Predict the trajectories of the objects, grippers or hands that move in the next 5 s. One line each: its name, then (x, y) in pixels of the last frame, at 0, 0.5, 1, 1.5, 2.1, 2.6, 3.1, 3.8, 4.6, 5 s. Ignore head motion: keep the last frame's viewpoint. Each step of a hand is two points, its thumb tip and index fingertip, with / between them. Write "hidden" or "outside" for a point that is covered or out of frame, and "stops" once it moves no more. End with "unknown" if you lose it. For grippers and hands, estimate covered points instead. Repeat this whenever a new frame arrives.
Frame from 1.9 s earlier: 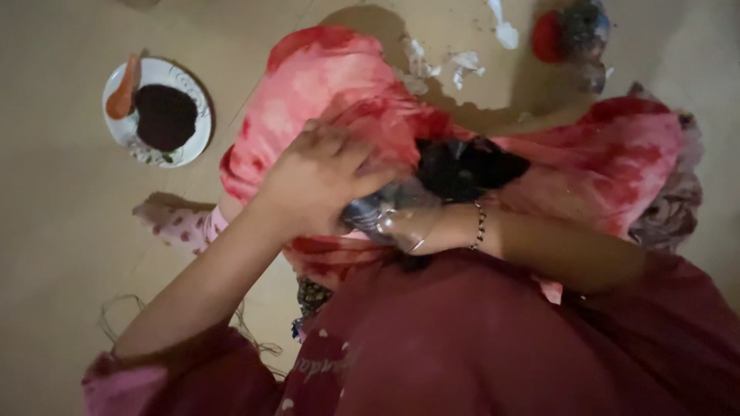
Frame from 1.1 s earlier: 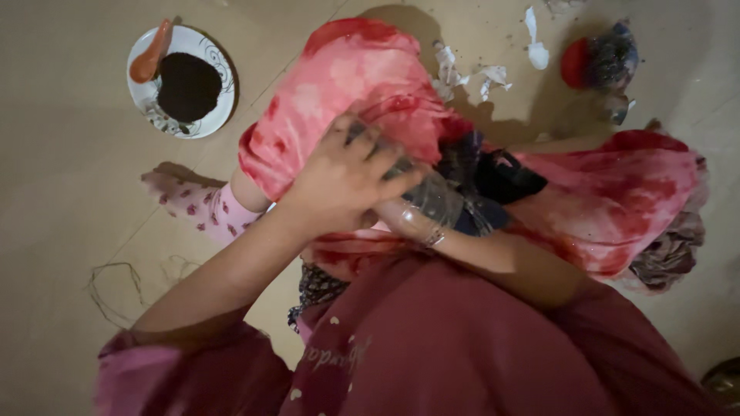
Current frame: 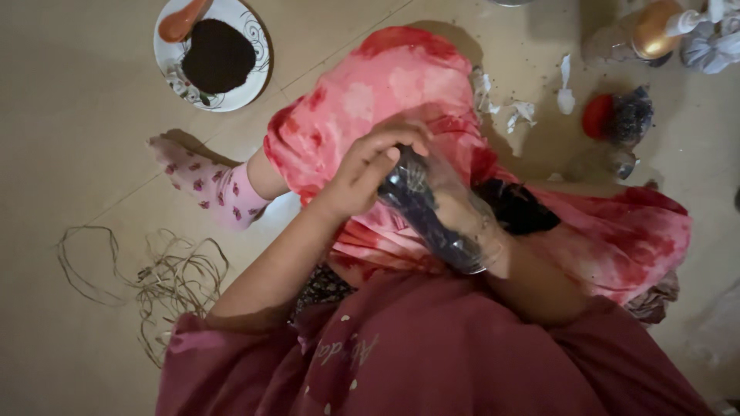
clear plastic jar: (439, 210) (443, 213) (431, 226) (437, 225) (424, 233) (438, 241) (428, 240) (433, 245) (438, 247) (441, 251)
dark checked cloth: (480, 214) (478, 211) (481, 224) (482, 221) (477, 222) (479, 227) (476, 229) (478, 228) (479, 228) (484, 227)
left hand: (395, 154)/(420, 151) (395, 162)/(420, 158) (366, 155)/(396, 145) (396, 173)/(422, 153) (355, 164)/(397, 174) (386, 179)/(419, 184) (371, 173)/(407, 181) (388, 199)/(411, 186) (402, 195)/(414, 180) (406, 204)/(418, 185)
right hand: (393, 190)/(391, 151) (398, 198)/(394, 195) (401, 218)/(390, 201) (439, 209)/(410, 172) (396, 221)/(379, 183) (401, 218)/(384, 183) (400, 224)/(383, 193) (397, 222)/(381, 196) (408, 235)/(385, 202) (407, 228)/(397, 202)

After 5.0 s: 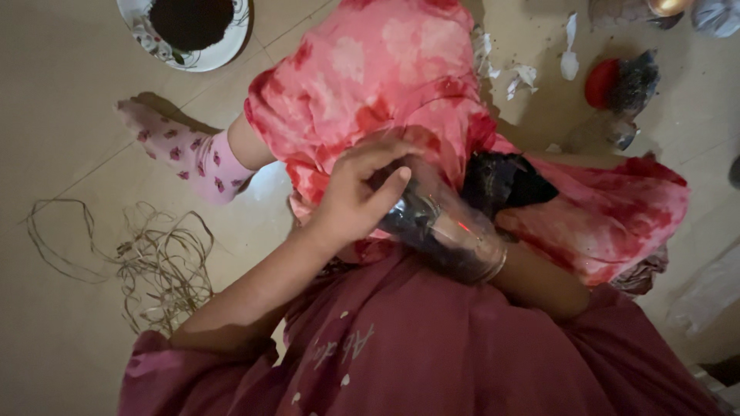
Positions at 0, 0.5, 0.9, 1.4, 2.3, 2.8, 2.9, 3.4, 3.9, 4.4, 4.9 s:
clear plastic jar: (442, 224) (438, 221) (437, 239) (429, 206) (432, 206) (418, 208) (419, 204) (356, 188) (369, 167) (388, 160) (388, 162)
dark checked cloth: (483, 199) (485, 197) (490, 200) (488, 196) (480, 198) (493, 215) (498, 215) (487, 190) (493, 230) (469, 185) (458, 211)
left hand: (405, 172)/(418, 152) (396, 166)/(411, 158) (384, 158)/(395, 152) (398, 204)/(401, 137) (384, 177)/(392, 132) (370, 166)/(388, 131) (363, 157)/(378, 124) (257, 108)/(322, 92) (284, 130)/(301, 74) (364, 144)/(358, 76) (366, 148)/(354, 84)
right hand: (402, 200)/(392, 173) (404, 220)/(390, 203) (404, 258)/(406, 261) (396, 178)/(384, 160) (423, 214)/(395, 176) (469, 258)/(449, 240) (495, 272)/(479, 266) (508, 203)/(499, 170) (510, 239)/(503, 213) (410, 210)/(399, 193) (423, 226)/(414, 205)

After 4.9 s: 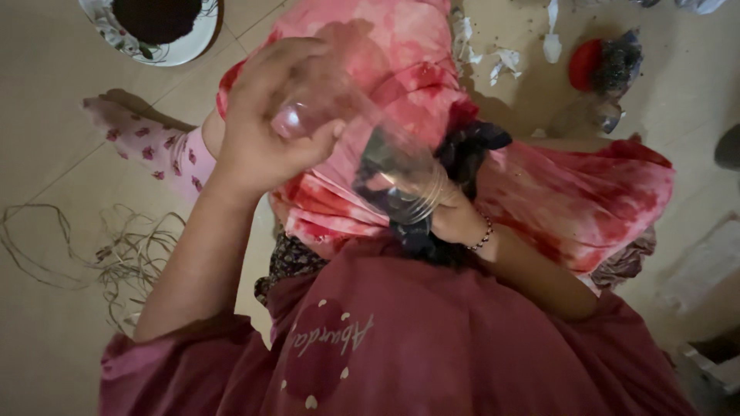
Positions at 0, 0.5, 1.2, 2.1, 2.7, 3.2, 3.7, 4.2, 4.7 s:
clear plastic jar: (361, 141) (365, 135) (340, 137) (364, 152) (368, 164) (360, 151) (349, 156) (441, 179) (459, 217)
dark checked cloth: (439, 191) (424, 205) (447, 210) (424, 200) (419, 207) (456, 195) (620, 262) (685, 288) (685, 288)
left hand: (338, 128)/(319, 60) (350, 108)/(333, 45) (294, 151)/(263, 57) (357, 110)/(337, 89) (365, 107)/(342, 94) (340, 104)/(328, 82) (288, 76)/(313, 74) (380, 55)/(412, 78) (434, 99)/(408, 15)
right hand: (405, 208)/(394, 187) (429, 213)/(401, 164) (441, 205)/(416, 174) (416, 181)/(396, 168) (409, 203)/(388, 182) (474, 214)/(460, 220) (539, 203)/(529, 182) (602, 224)/(612, 190) (553, 164)/(501, 124)

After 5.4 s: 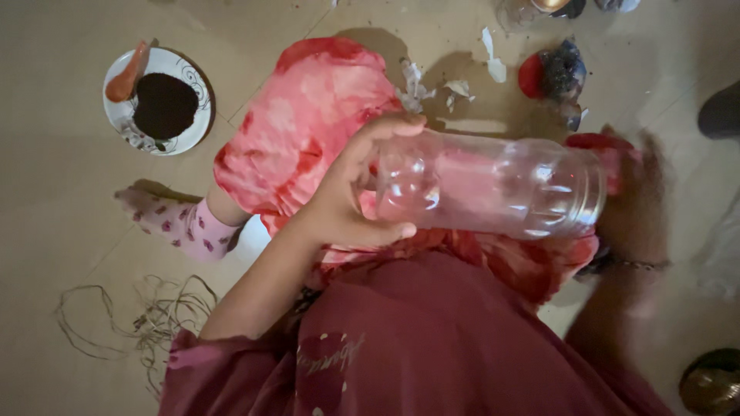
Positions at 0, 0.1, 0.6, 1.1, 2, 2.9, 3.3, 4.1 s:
clear plastic jar: (488, 185) (484, 181) (488, 221) (441, 211) (451, 200) (398, 231) (444, 239) (451, 241)
dark checked cloth: (601, 257) (614, 255) (595, 263) (552, 244) (592, 290) (392, 269) (423, 256) (445, 259)
left hand: (412, 232)/(410, 134) (409, 230)/(409, 136) (406, 250)/(453, 163) (378, 241)/(423, 159) (356, 220)/(392, 128) (362, 201)/(410, 150) (430, 199)/(473, 160) (433, 209)/(469, 182)
right hand: (573, 174)/(604, 136) (614, 205)/(665, 185) (600, 278)/(575, 272) (568, 255)/(566, 222) (574, 291)/(557, 276) (420, 218)/(403, 181) (457, 198)/(436, 165) (453, 214)/(434, 195)

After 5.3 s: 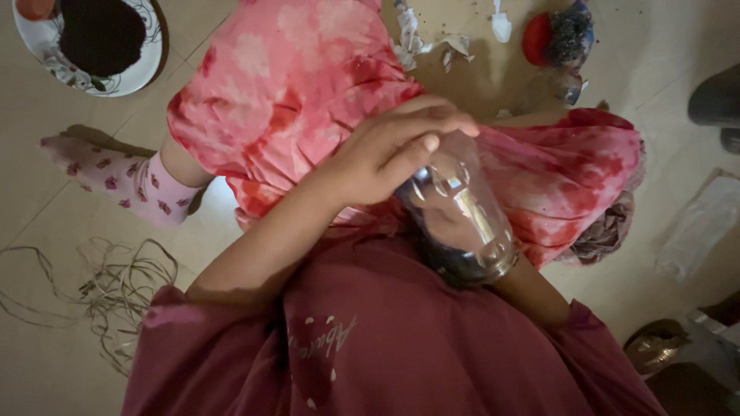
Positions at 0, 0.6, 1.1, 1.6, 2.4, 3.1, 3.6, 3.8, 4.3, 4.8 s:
clear plastic jar: (457, 210) (462, 219) (462, 223) (463, 221) (474, 124) (492, 131) (446, 101) (394, 109) (348, 132) (357, 125)
dark checked cloth: (445, 243) (449, 255) (456, 242) (465, 257) (497, 166) (499, 178) (410, 205) (375, 204) (434, 128) (414, 134)
left hand: (433, 142)/(467, 129) (460, 188)/(459, 138) (456, 170)/(456, 133) (441, 208)/(440, 135) (449, 197)/(417, 115) (460, 206)/(437, 134) (396, 188)/(367, 158) (360, 210)/(311, 166) (347, 202)/(273, 167) (355, 198)/(282, 165)
right hand: (423, 181)/(411, 154) (422, 185)/(425, 154) (425, 206)/(425, 179) (435, 213)/(436, 187) (462, 188)/(469, 197) (492, 194)/(504, 191) (376, 290)/(361, 218) (342, 254)/(340, 220) (429, 79)/(417, 59) (387, 166)/(389, 166)

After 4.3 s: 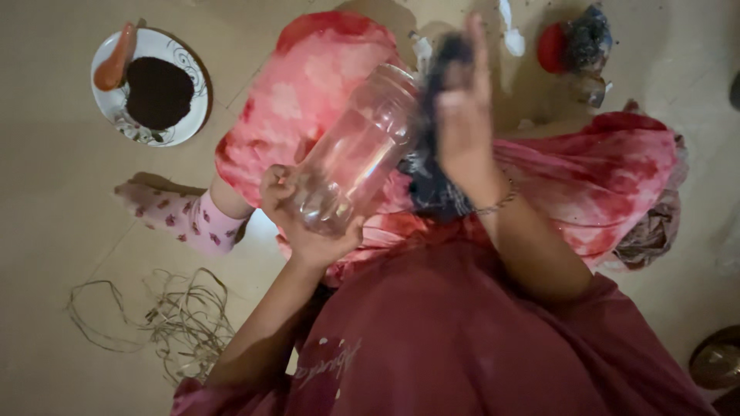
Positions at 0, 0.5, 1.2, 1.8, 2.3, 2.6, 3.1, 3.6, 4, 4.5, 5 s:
clear plastic jar: (356, 150) (364, 144) (376, 161) (372, 169) (383, 153) (379, 170) (372, 200) (377, 165) (399, 210) (502, 272) (646, 61)
dark checked cloth: (437, 139) (419, 144) (427, 121) (406, 112) (389, 95) (392, 132) (392, 150) (565, 193) (712, 344) (644, 212) (644, 212)
left hand: (361, 216)/(290, 188) (368, 212)/(298, 186) (386, 215)/(356, 217) (378, 217)/(375, 233) (393, 213)/(385, 222) (409, 226)/(429, 237) (385, 225)/(357, 184) (326, 214)/(296, 124) (295, 169)/(370, 133) (433, 228)/(449, 181) (405, 167)/(386, 109)
right hand: (427, 94)/(415, 77) (397, 179)/(398, 179) (428, 112)/(431, 76) (388, 209)/(372, 185) (409, 110)/(395, 106) (365, 214)/(350, 202) (429, 226)/(420, 228) (563, 204)/(580, 220) (577, 236)/(597, 238) (520, 245)/(544, 216) (599, 96)/(655, 32)

